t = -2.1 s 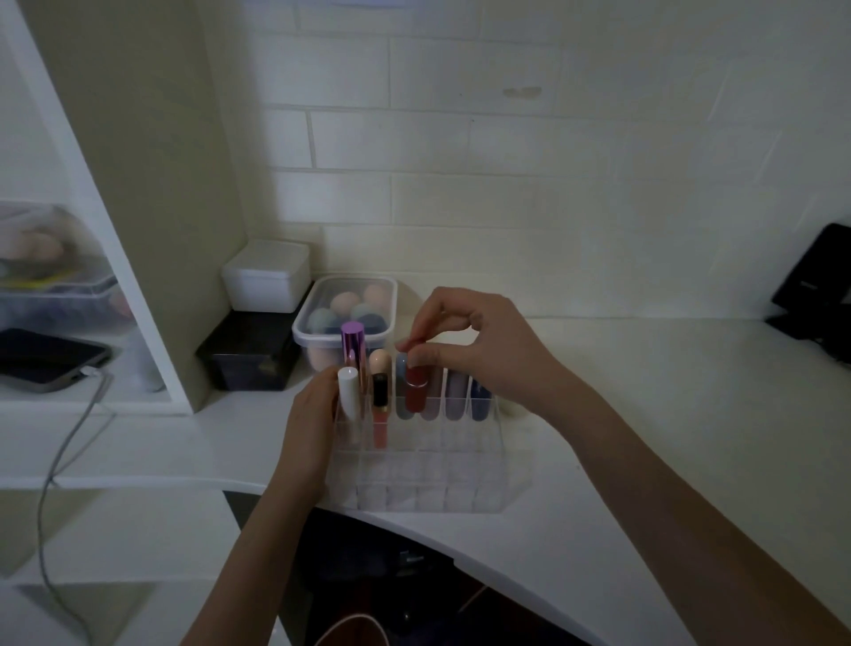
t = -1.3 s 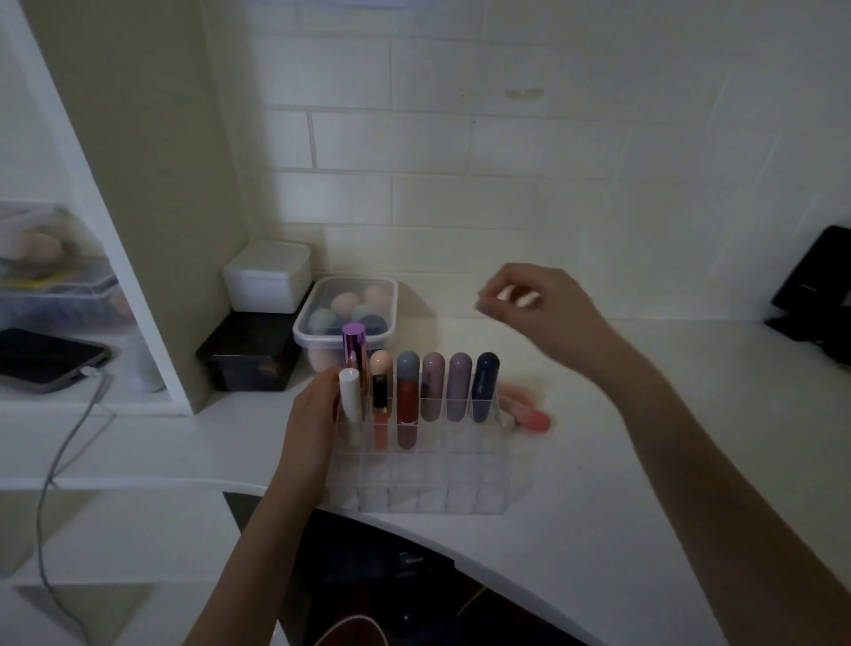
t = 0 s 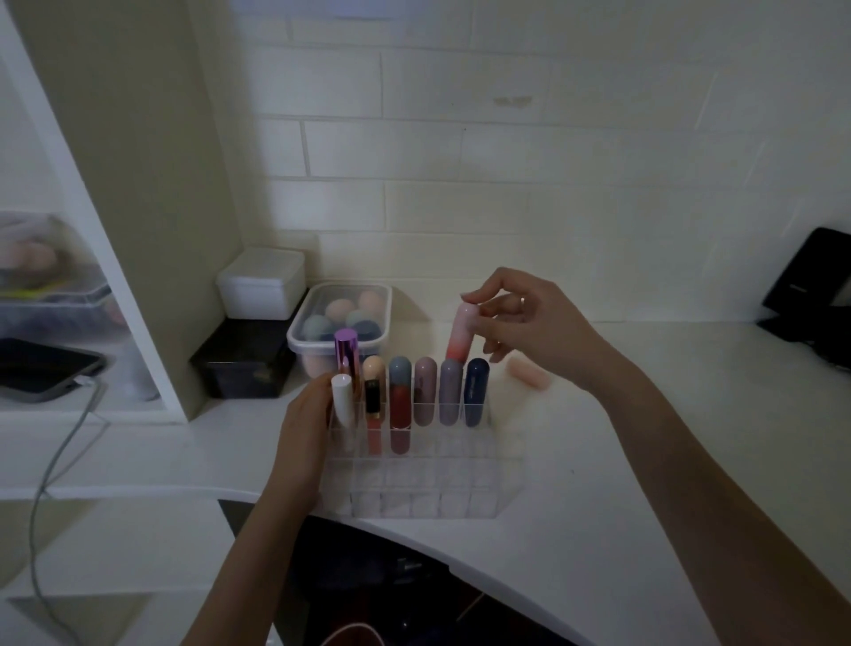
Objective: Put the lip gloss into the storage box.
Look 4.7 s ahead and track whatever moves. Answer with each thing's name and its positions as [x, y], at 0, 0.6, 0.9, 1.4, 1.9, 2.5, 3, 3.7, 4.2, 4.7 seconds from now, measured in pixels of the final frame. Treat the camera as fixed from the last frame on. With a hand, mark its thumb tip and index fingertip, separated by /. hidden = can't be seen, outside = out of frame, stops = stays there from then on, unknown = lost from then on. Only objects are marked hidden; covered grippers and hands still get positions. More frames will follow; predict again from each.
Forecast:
coral pink lip gloss: [461, 333] [429, 372] [433, 338] [426, 421] stops
pale pink lip gloss: [528, 374] hidden hidden hidden hidden [521, 319] [468, 344] [453, 420] stops
right hand: [467, 321]/[470, 309] [422, 381]/[391, 355] [420, 342]/[413, 312] [407, 402]/[415, 394] [530, 352]/[517, 330] [509, 317]/[513, 295] [457, 339]/[455, 303] [434, 402]/[452, 405] [466, 404]/[458, 402] [486, 366]/[482, 371]

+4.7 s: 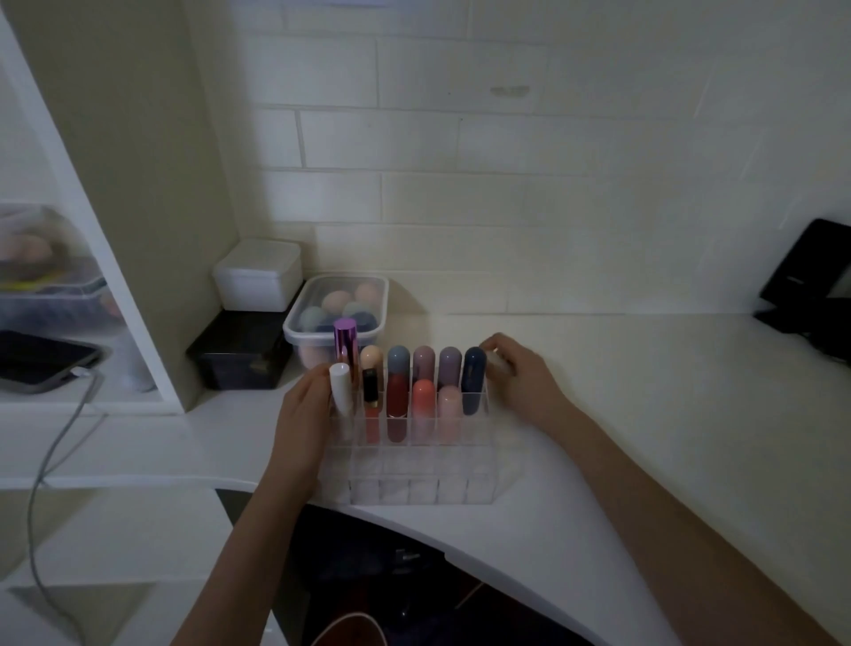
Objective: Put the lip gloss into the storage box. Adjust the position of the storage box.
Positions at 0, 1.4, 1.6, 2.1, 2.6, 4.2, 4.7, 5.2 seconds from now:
clear acrylic lip gloss organizer: [407, 452] [407, 450] [407, 451] [409, 450] [409, 451] hidden [438, 310] [440, 309]
translucent whitish lip gloss: hidden [476, 374] [474, 391] hidden hidden [486, 302] stops
orange lip gloss with black cap: [371, 404] [371, 404] [371, 404] [371, 404] [371, 404] [371, 404] [416, 279] [414, 280]
left hand: [332, 364]/[363, 371] [335, 367]/[369, 375] [335, 367]/[363, 378] [334, 369]/[363, 377] [340, 413]/[344, 373] unknown
right hand: [482, 357]/[478, 362] [471, 388]/[485, 356] [474, 402]/[478, 370] [453, 389]/[482, 390] [394, 357]/[390, 349] unknown

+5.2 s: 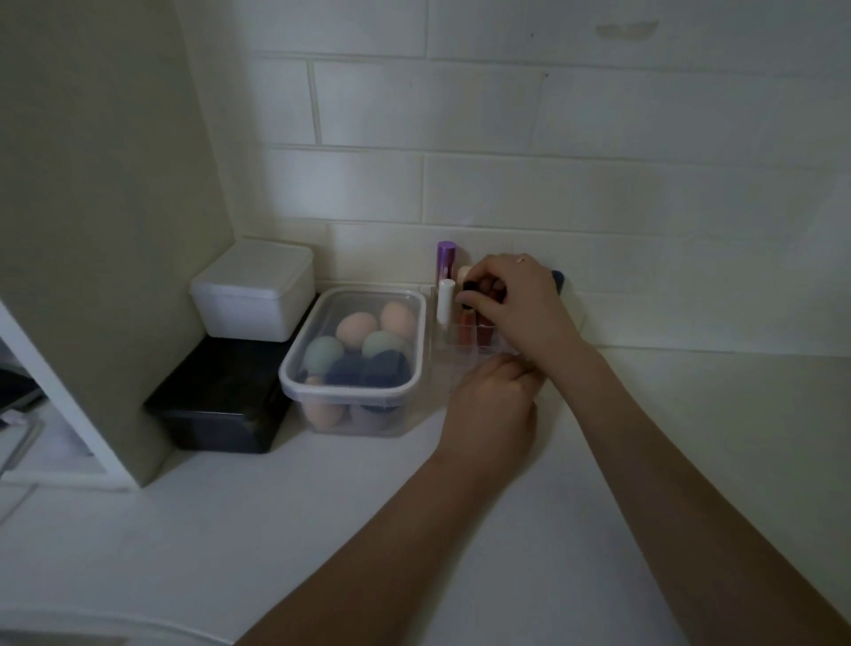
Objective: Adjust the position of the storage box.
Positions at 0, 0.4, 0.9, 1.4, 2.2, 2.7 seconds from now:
left hand: [509, 406]/[535, 384] [512, 400]/[534, 386] [511, 403]/[528, 392] [516, 401]/[530, 392] [511, 389]/[536, 373] [501, 382]/[523, 372]
right hand: [456, 294]/[465, 281] [455, 292]/[470, 283] [454, 295]/[472, 281] [463, 289]/[471, 283] [532, 235]/[523, 242] [568, 316]/[553, 317]

